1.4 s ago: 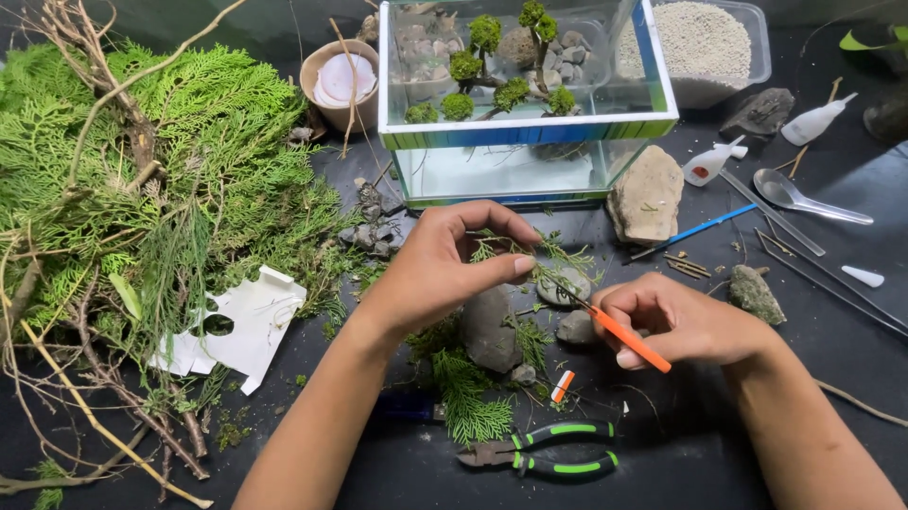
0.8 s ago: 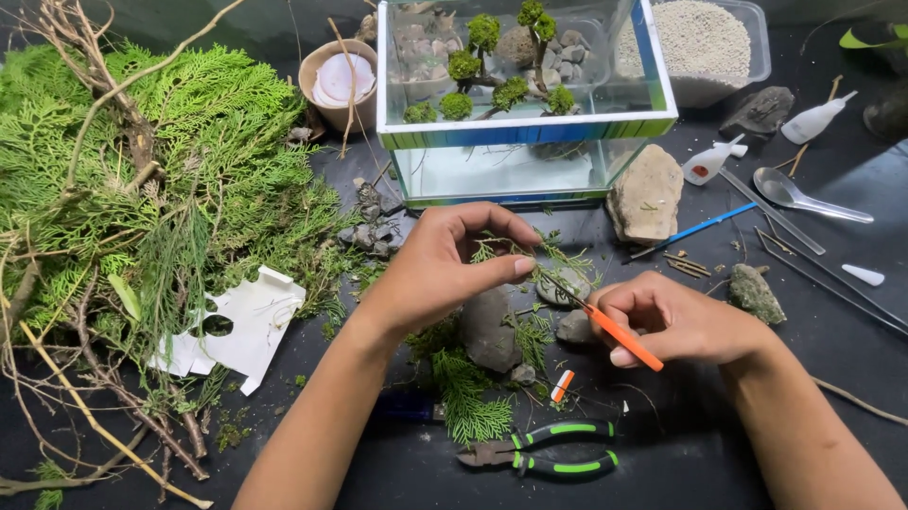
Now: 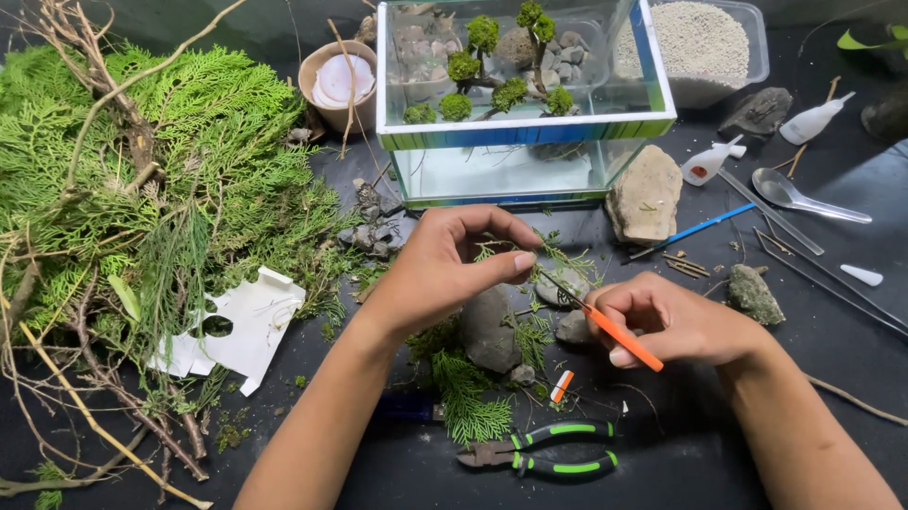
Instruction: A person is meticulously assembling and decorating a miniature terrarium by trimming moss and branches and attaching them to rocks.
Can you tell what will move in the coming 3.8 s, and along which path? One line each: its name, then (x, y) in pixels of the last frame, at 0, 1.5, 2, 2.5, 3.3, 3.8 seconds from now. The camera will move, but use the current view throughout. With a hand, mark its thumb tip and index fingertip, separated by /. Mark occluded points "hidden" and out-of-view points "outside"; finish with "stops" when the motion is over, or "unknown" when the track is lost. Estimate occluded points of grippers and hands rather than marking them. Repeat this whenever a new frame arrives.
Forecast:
left hand: (534, 261)/(539, 246) (534, 262)/(542, 249) (526, 250)/(543, 245) (526, 249)/(548, 236) (508, 252)/(550, 238) (516, 252)/(542, 205)

